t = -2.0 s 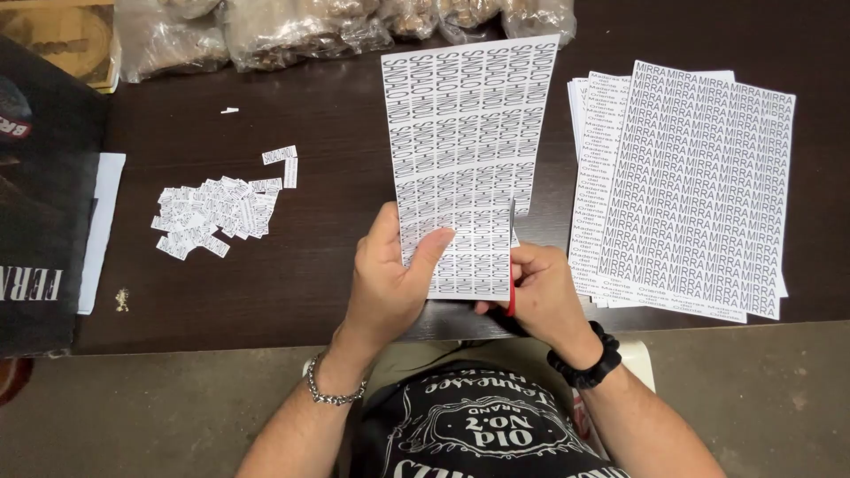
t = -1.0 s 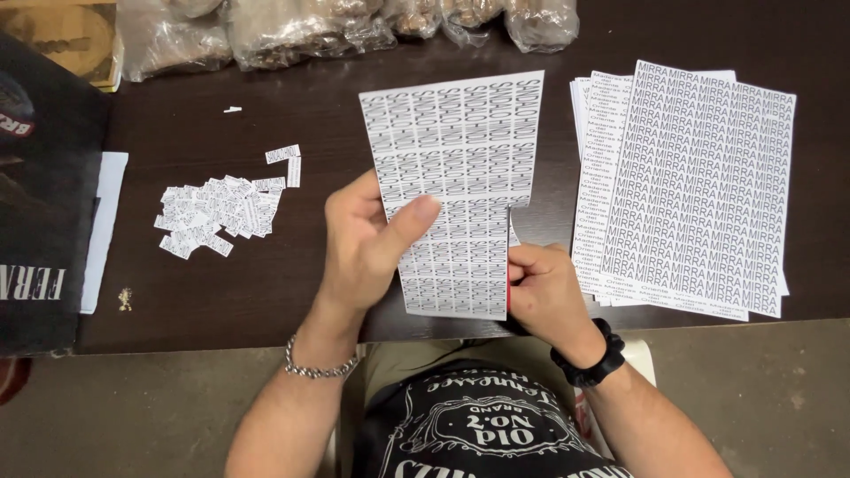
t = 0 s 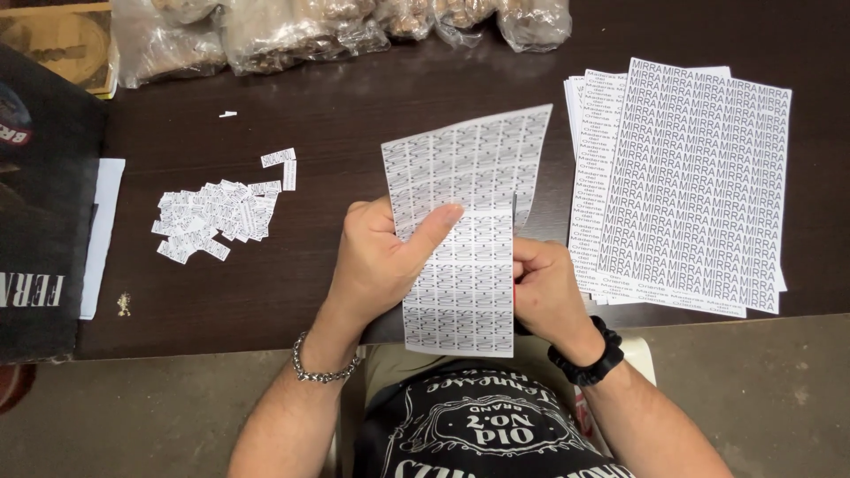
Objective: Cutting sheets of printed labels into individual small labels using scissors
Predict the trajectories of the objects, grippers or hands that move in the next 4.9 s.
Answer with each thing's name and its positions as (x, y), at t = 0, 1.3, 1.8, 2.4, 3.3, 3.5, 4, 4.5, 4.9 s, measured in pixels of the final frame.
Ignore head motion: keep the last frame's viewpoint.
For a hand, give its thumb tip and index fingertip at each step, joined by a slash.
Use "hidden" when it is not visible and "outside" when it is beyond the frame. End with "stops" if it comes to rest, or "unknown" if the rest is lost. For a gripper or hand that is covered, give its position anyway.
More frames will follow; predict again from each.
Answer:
red-handled scissors: (514, 255) (515, 249) (512, 238) (497, 201) (517, 326) (575, 327) (549, 266) (472, 231) (479, 225)
printed label sheet: (461, 236) (456, 254) (456, 251) (420, 220) (368, 192) stops
narrow strip of labels: hidden hidden hidden (485, 232) (446, 307) (408, 308) (420, 242) (389, 200) (396, 208)
left hand: (455, 212)/(443, 240) (451, 199)/(445, 211) (453, 200)/(452, 209) (433, 163)/(411, 182) (430, 310)/(430, 305) (358, 302)/(345, 301) (453, 239)/(458, 271) (450, 189)/(452, 183) (442, 194)/(451, 196)
right hand: (466, 281)/(474, 266) (473, 274)/(477, 255) (467, 260)/(473, 238) (463, 219)/(469, 227) (471, 322)/(473, 313) (517, 312)/(510, 306) (503, 252)/(505, 239) (438, 267)/(442, 237) (443, 257)/(446, 235)

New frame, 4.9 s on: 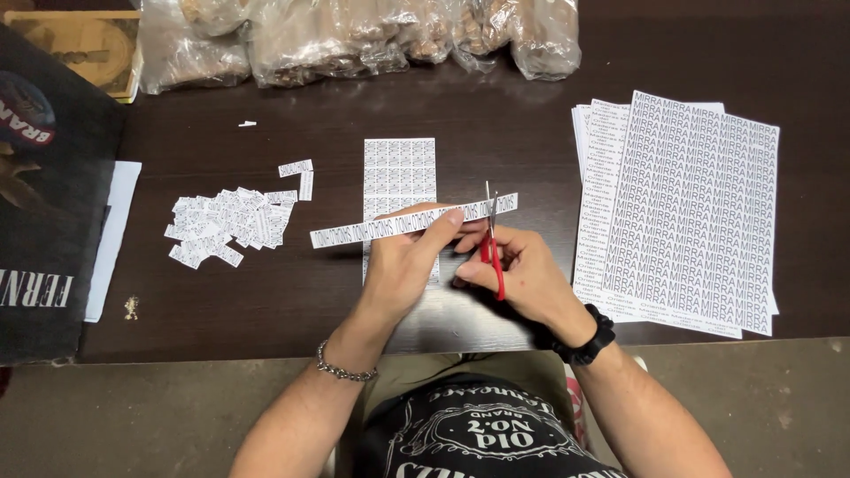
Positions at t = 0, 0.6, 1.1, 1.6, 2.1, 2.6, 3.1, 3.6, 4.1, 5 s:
red-handled scissors: (491, 242) (480, 249) (501, 225) (561, 208) (480, 251) (478, 246) (543, 216) (474, 253) (474, 250) (502, 242)
narrow strip of labels: (414, 222) (413, 219) (383, 219) (398, 212) (428, 210) (407, 212) (431, 223) (446, 211) (451, 212) (449, 194)
left hand: (464, 210)/(471, 213) (471, 217)/(470, 231) (455, 213)/(455, 220) (432, 211)/(434, 210) (458, 208)/(462, 218) (459, 208)/(462, 219) (445, 220)/(451, 221) (460, 208)/(463, 226) (462, 210)/(466, 226) (430, 203)/(435, 216)
right hand: (457, 272)/(459, 250) (450, 282)/(454, 261) (463, 244)/(461, 238) (507, 218)/(516, 198) (442, 276)/(442, 267) (443, 275)/(443, 266) (493, 225)/(506, 199) (438, 277)/(435, 262) (437, 272)/(434, 261) (463, 263)/(459, 237)

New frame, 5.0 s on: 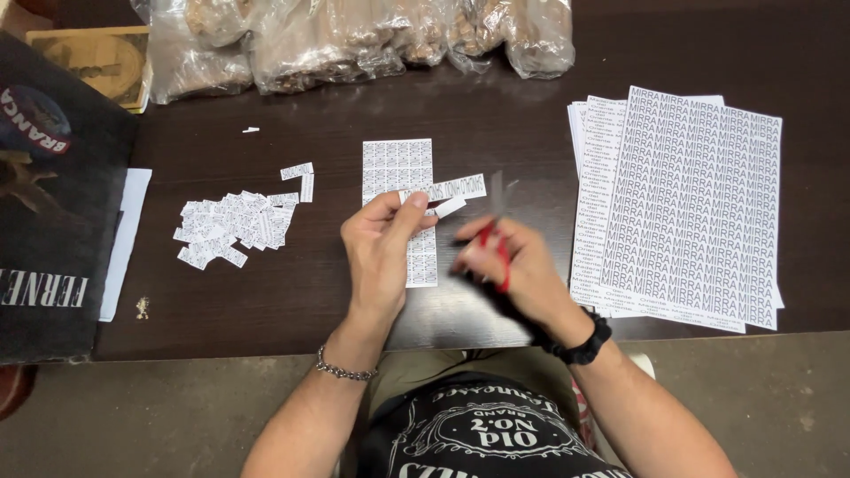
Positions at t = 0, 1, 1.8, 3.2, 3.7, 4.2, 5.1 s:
red-handled scissors: (494, 236) (471, 241) (544, 268) (667, 271) (535, 317) (470, 296) (472, 284)
printed label sheet: (397, 191) (397, 191) (387, 275) (614, 236) (464, 304) (373, 138) (399, 145)
left hand: (422, 199)/(428, 212) (440, 205)/(445, 219) (441, 385)/(403, 301) (385, 242)/(347, 182) (456, 285)/(462, 284) (372, 195)/(351, 162) (393, 208)/(381, 177)
right hand: (455, 258)/(452, 233) (439, 266)/(439, 266) (492, 301)/(497, 249) (587, 234)/(627, 229) (508, 305)/(506, 276) (448, 329)/(444, 305) (439, 310)/(438, 300)

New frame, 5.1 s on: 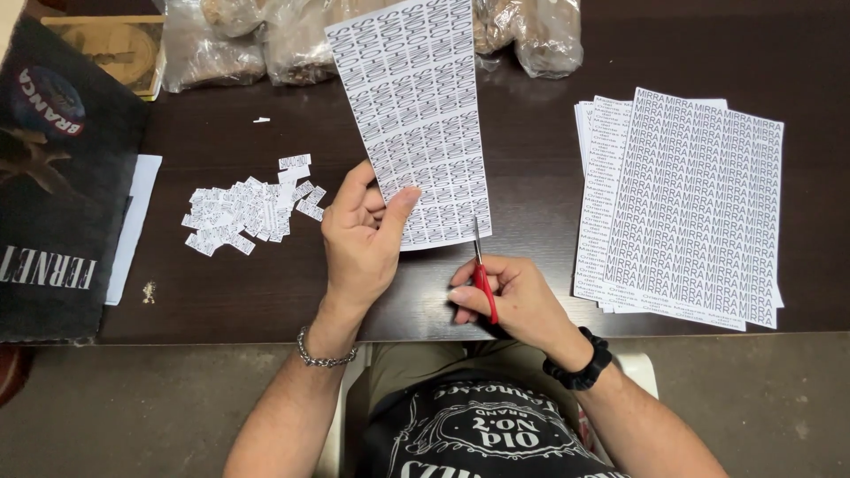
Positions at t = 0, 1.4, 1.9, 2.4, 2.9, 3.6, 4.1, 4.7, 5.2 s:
red-handled scissors: (481, 272) (495, 264) (499, 261) (498, 263) (505, 265) (496, 261) stops
printed label sheet: (417, 130) (457, 158) (467, 176) (464, 185) (460, 197) (453, 224) (457, 241) (458, 251) (458, 254)
left hand: (407, 194)/(396, 163) (433, 217)/(413, 174) (439, 231)/(419, 183) (441, 241)/(419, 190) (443, 255)/(420, 213) (446, 203)/(443, 225) (455, 215)/(450, 236) (462, 229)/(458, 249) (455, 213)/(442, 227)
right hand: (448, 297)/(446, 288) (456, 284)/(462, 290) (456, 285)/(465, 284) (455, 290)/(466, 287) (452, 286)/(463, 272) (458, 286)/(491, 286) (449, 285)/(474, 283) (460, 281)/(468, 262) (465, 281)/(467, 258)

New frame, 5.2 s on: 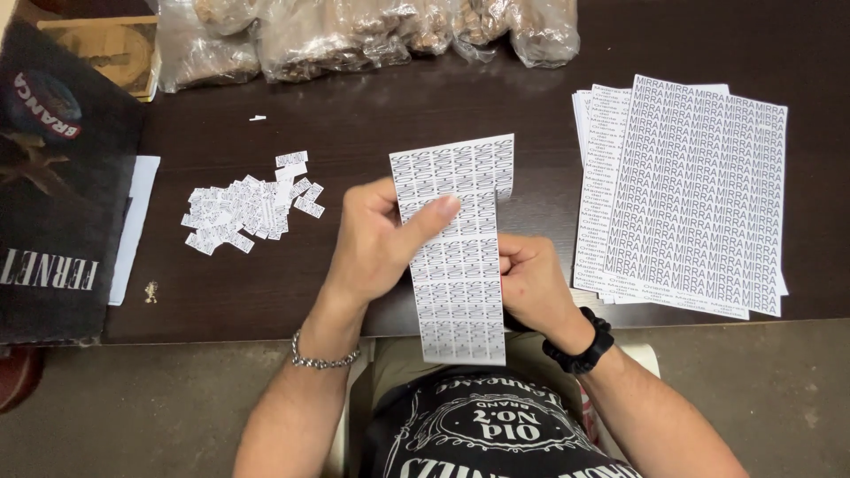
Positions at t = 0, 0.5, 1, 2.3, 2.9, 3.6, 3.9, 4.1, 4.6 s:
red-handled scissors: (499, 252) (499, 245) (501, 235) (560, 260) (482, 240) (396, 212) (369, 172) (345, 235) (321, 250)
printed label sheet: (453, 250) (454, 270) (455, 276) (502, 208) stops
narrow strip of labels: hidden hidden hidden (388, 269) (359, 322) (323, 249) (284, 225) (212, 229) (255, 232)
left hand: (450, 208)/(437, 222) (448, 205)/(445, 222) (456, 215)/(453, 231) (408, 366)/(395, 258) (405, 316)/(404, 316) (312, 265)/(304, 227) (296, 225)/(314, 242) (235, 214)/(262, 221) (277, 215)/(302, 219)
right hand: (464, 276)/(465, 253) (454, 270)/(459, 255) (451, 259)/(465, 253) (514, 287)/(513, 251) (443, 286)/(436, 252) (375, 258)/(368, 219) (345, 211)/(347, 185) (326, 279)/(322, 256) (295, 284)/(303, 280)

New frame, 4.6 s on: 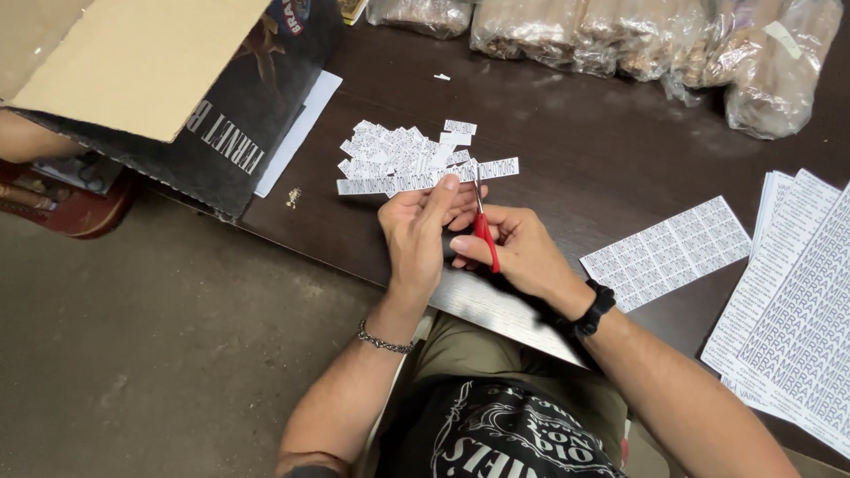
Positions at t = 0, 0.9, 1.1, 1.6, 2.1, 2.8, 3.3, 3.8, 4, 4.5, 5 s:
red-handled scissors: (482, 222) (509, 191) (523, 175) (461, 222) (460, 218) (503, 180) (462, 227) (460, 221) (460, 221) (513, 178) (449, 223)
narrow strip of labels: (428, 179) (397, 185) (412, 192) (407, 179) (414, 183) (402, 195) (404, 173) (433, 181) (433, 182) (431, 197) (433, 174)
left hand: (461, 173)/(469, 185) (449, 184)/(454, 194) (464, 191)/(461, 193) (428, 166)/(441, 182) (434, 172)/(445, 187) (442, 182)/(447, 180) (404, 169)/(418, 184) (434, 177)/(448, 192) (434, 178)/(449, 191) (447, 191)/(451, 192) (421, 175)/(431, 192)
right hand: (446, 242)/(450, 241) (456, 203)/(463, 197) (472, 189)/(488, 171) (425, 241)/(426, 238) (428, 237)/(435, 244) (456, 194)/(468, 174) (431, 253)/(429, 236) (419, 238)/(434, 249) (424, 239)/(430, 246) (463, 193)/(478, 170) (412, 244)/(414, 242)

